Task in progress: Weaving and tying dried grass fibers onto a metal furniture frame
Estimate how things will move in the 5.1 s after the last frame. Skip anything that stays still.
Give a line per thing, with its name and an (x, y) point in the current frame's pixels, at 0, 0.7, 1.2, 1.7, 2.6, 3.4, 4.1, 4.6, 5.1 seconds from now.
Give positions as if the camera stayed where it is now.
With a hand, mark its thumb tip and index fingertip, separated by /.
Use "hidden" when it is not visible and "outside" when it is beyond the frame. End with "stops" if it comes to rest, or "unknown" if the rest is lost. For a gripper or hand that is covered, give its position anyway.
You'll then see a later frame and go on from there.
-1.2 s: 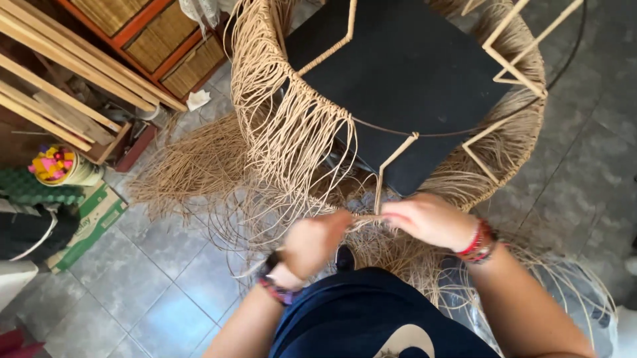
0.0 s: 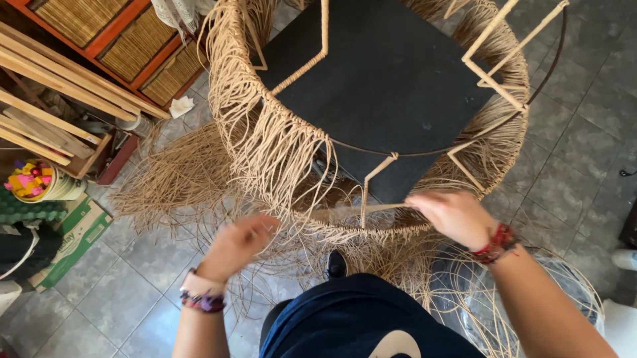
dried grass fiber strand: (356, 210) (355, 155) (364, 173) (369, 175) (363, 193) (357, 187) (355, 201) (357, 202) (357, 195)
left hand: (269, 232)/(279, 220) (353, 171)/(349, 149) (355, 198)/(366, 195) (367, 182)/(366, 176) (363, 207)/(369, 201) (356, 195)/(352, 196) (366, 226)/(362, 237) (360, 224)/(365, 225) (359, 216)/(368, 222)
right hand: (421, 206)/(405, 201) (365, 153)/(364, 144) (369, 206)/(368, 199) (383, 184)/(379, 183) (362, 179)/(361, 181) stops

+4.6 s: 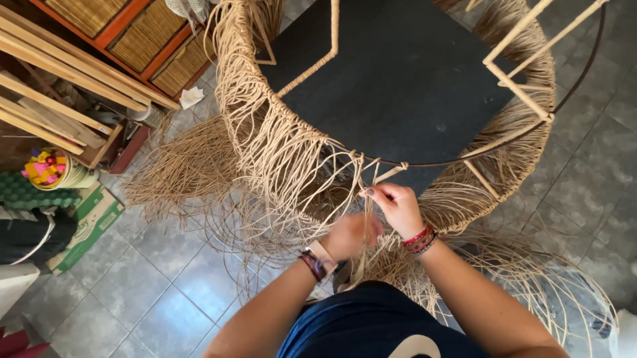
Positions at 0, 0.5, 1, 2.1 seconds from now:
dried grass fiber strand: (366, 214) (367, 206) (369, 207) (374, 188)
left hand: (369, 237)/(374, 238) (368, 228)/(378, 235) (375, 244)/(377, 245) (375, 203)/(368, 202)

